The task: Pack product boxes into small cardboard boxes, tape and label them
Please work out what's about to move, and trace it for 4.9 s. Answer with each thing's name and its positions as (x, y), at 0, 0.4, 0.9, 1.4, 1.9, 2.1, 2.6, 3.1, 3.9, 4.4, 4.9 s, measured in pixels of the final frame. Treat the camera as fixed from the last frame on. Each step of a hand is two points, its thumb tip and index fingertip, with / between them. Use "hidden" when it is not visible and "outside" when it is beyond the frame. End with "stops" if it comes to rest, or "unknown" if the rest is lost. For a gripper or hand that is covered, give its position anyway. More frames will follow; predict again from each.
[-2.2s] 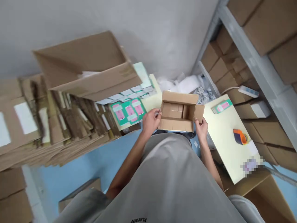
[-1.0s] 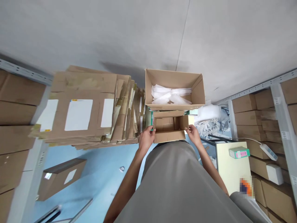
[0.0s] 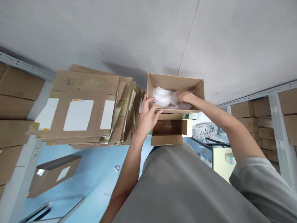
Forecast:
small cardboard box: (168, 129) (168, 129) (168, 129) (168, 129) (168, 129) (168, 129) (169, 129) (170, 128) (168, 129) (179, 137) (219, 164)
white foam sheet: (178, 94) (179, 93) (175, 126) (168, 126) (168, 126) (169, 125) (172, 126) (169, 128) hidden hidden hidden
white foam sheet: hidden hidden hidden hidden hidden hidden (163, 96) (163, 96) (168, 129) (178, 138) (216, 163)
left hand: (161, 111)/(161, 110) (163, 112)/(161, 109) (173, 130)/(172, 128) (163, 129)/(162, 129) (161, 127)/(163, 126) (162, 128)/(164, 127) (162, 128)/(168, 126) (158, 127)/(160, 123) (154, 130)/(154, 125) (164, 135)/(165, 130) (204, 151)/(206, 147)

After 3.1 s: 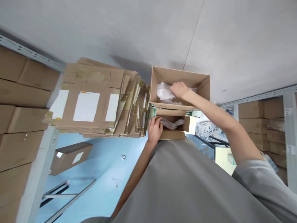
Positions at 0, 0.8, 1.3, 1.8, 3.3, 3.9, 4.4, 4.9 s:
small cardboard box: (172, 125) (171, 125) (181, 134) (220, 163) (241, 188) (240, 182) (238, 180) (237, 179)
green and pink product box: (232, 160) (232, 160) (232, 160) (232, 160) (245, 157) (240, 183) (238, 181) (237, 179)
white foam sheet: (167, 92) (171, 125) (180, 134) (217, 162) (237, 184) hidden hidden hidden
left hand: (161, 122)/(163, 118) (156, 125)/(157, 120) (166, 131)/(167, 125) (206, 149)/(208, 146) (239, 162)/(239, 156) (237, 173)/(242, 176) (235, 173)/(239, 175) (235, 171)/(237, 171)
right hand: (173, 92)/(174, 92) (181, 124)/(181, 121) (198, 139)/(198, 143) (230, 177)/(226, 178) (241, 204)/(236, 200) (244, 204)/(243, 201) (236, 190)/(243, 186) (237, 191)/(239, 186)

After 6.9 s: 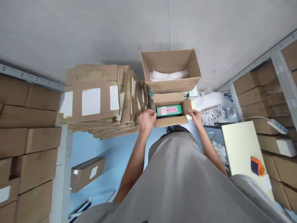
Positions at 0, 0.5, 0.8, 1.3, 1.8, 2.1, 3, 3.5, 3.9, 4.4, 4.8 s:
small cardboard box: (170, 110) (166, 106) (166, 106) (166, 106) (166, 106) (166, 106) (166, 106) (166, 106) (167, 107) (168, 109) (174, 115)
green and pink product box: (169, 111) (158, 87) (158, 87) (158, 87) (158, 87) (158, 87) (158, 87) (158, 87) hidden hidden hidden
white foam sheet: (162, 76) (162, 76) (158, 76) (157, 82) (166, 79) (168, 107) (160, 99) (160, 99) hidden hidden hidden
white foam sheet: hidden hidden hidden hidden hidden (161, 82) (157, 79) (167, 83) (163, 108) (166, 108) (173, 113)
left hand: (153, 114)/(154, 114) (149, 100)/(147, 97) (152, 83)/(153, 80) (154, 90)/(153, 86) (155, 89)/(153, 82) (155, 91)/(153, 83) (153, 92)/(154, 83) (146, 96)/(146, 89) (155, 109)/(155, 104) (155, 115)/(154, 112) (159, 116)/(159, 115)
right hand: (188, 110)/(189, 113) (187, 93)/(188, 95) (163, 73)/(165, 73) (161, 79)/(161, 78) (173, 82)/(172, 82) (174, 108)/(173, 107) (159, 84)/(161, 82) (177, 88)/(174, 90) (173, 107)/(169, 106) (184, 108)/(186, 109) (192, 117)/(193, 121)

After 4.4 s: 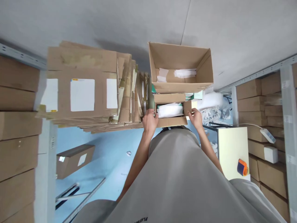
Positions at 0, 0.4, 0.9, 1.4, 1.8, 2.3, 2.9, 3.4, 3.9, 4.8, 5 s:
small cardboard box: (171, 110) (177, 118) (208, 131) (240, 154) (239, 156) (239, 155) (241, 156) (239, 157) (238, 160) (248, 166) (251, 169)
orange and blue tape dispenser: (242, 167) (242, 167) (242, 167) (242, 167) (242, 167) (242, 167) (242, 167) (242, 167) (242, 167) (242, 167) (250, 172)
white foam sheet: (170, 110) (178, 118) (217, 134) (252, 160) (265, 166) (265, 166) (265, 166) hidden hidden hidden hidden
left hand: (156, 114)/(155, 111) (161, 116)/(160, 115) (195, 121)/(194, 121) (232, 141)/(232, 141) (231, 144)/(231, 143) (232, 152)/(232, 142) (237, 147)/(245, 145) (236, 147)/(236, 147) (235, 150)/(235, 151) (248, 157)/(249, 159) (250, 160)/(251, 162)
right hand: (188, 111)/(189, 112) (195, 123)/(195, 125) (221, 143)/(217, 144) (247, 168)/(241, 168) (244, 169)/(238, 167) (232, 165)/(234, 163) (246, 163)/(246, 162) (243, 166)/(239, 163) (240, 170)/(237, 166) (242, 164)/(240, 166) (251, 172)/(246, 172)

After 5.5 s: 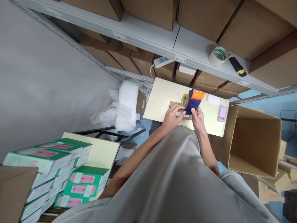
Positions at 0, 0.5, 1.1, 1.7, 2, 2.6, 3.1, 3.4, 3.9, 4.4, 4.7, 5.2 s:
small cardboard box: (179, 111) (179, 111) (179, 111) (179, 111) (179, 111) (179, 111) (179, 111) (179, 111) (179, 111) (160, 97) (159, 95) (190, 96)
orange and blue tape dispenser: (192, 102) (184, 106) (182, 109) (183, 110) (185, 111) (180, 116) (178, 117) (184, 110) (181, 109) (181, 110) (183, 109) (201, 110)
left hand: (185, 112)/(186, 110) (174, 113)/(176, 109) (174, 111)/(176, 105) (173, 114)/(172, 116) (170, 118)/(173, 119) (168, 121)/(170, 125) (164, 109)/(163, 111) (162, 106)/(161, 108) (167, 108)/(166, 110) (170, 110)/(168, 107) (172, 109)/(171, 109) (170, 107)/(170, 108)
right hand: (192, 108)/(188, 104) (178, 113)/(178, 111) (182, 121)/(180, 116) (185, 119)/(182, 118) (187, 120)/(182, 119) (179, 128)/(180, 124) (178, 123)/(185, 122) (183, 113)/(192, 116) (179, 113)/(187, 114) (179, 113)/(188, 116) (180, 113)/(187, 115) (195, 114)/(204, 116)

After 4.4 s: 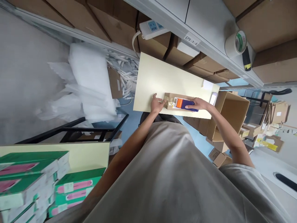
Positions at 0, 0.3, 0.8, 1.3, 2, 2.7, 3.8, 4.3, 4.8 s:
small cardboard box: (179, 103) (182, 103) (189, 104) (190, 102) (189, 103) (189, 103) (185, 102) (181, 101) (180, 96)
orange and blue tape dispenser: (186, 105) (187, 104) (204, 104) (208, 104) (197, 105) (200, 102) stops
left hand: (166, 100)/(162, 96) (170, 99)/(168, 100) (168, 98)/(166, 98) (166, 97)/(165, 98) (167, 99)/(166, 100) (169, 97)/(167, 97) (168, 99)/(169, 98) (161, 104)/(163, 101) (159, 104)/(158, 98)
right hand: (184, 108)/(189, 109) (184, 108)/(188, 108) (199, 108)/(204, 108) (204, 108)/(207, 108) (195, 107)/(196, 106) (197, 104)/(198, 102) (192, 102)/(192, 102) (183, 114)/(183, 114) (193, 106)/(194, 103)

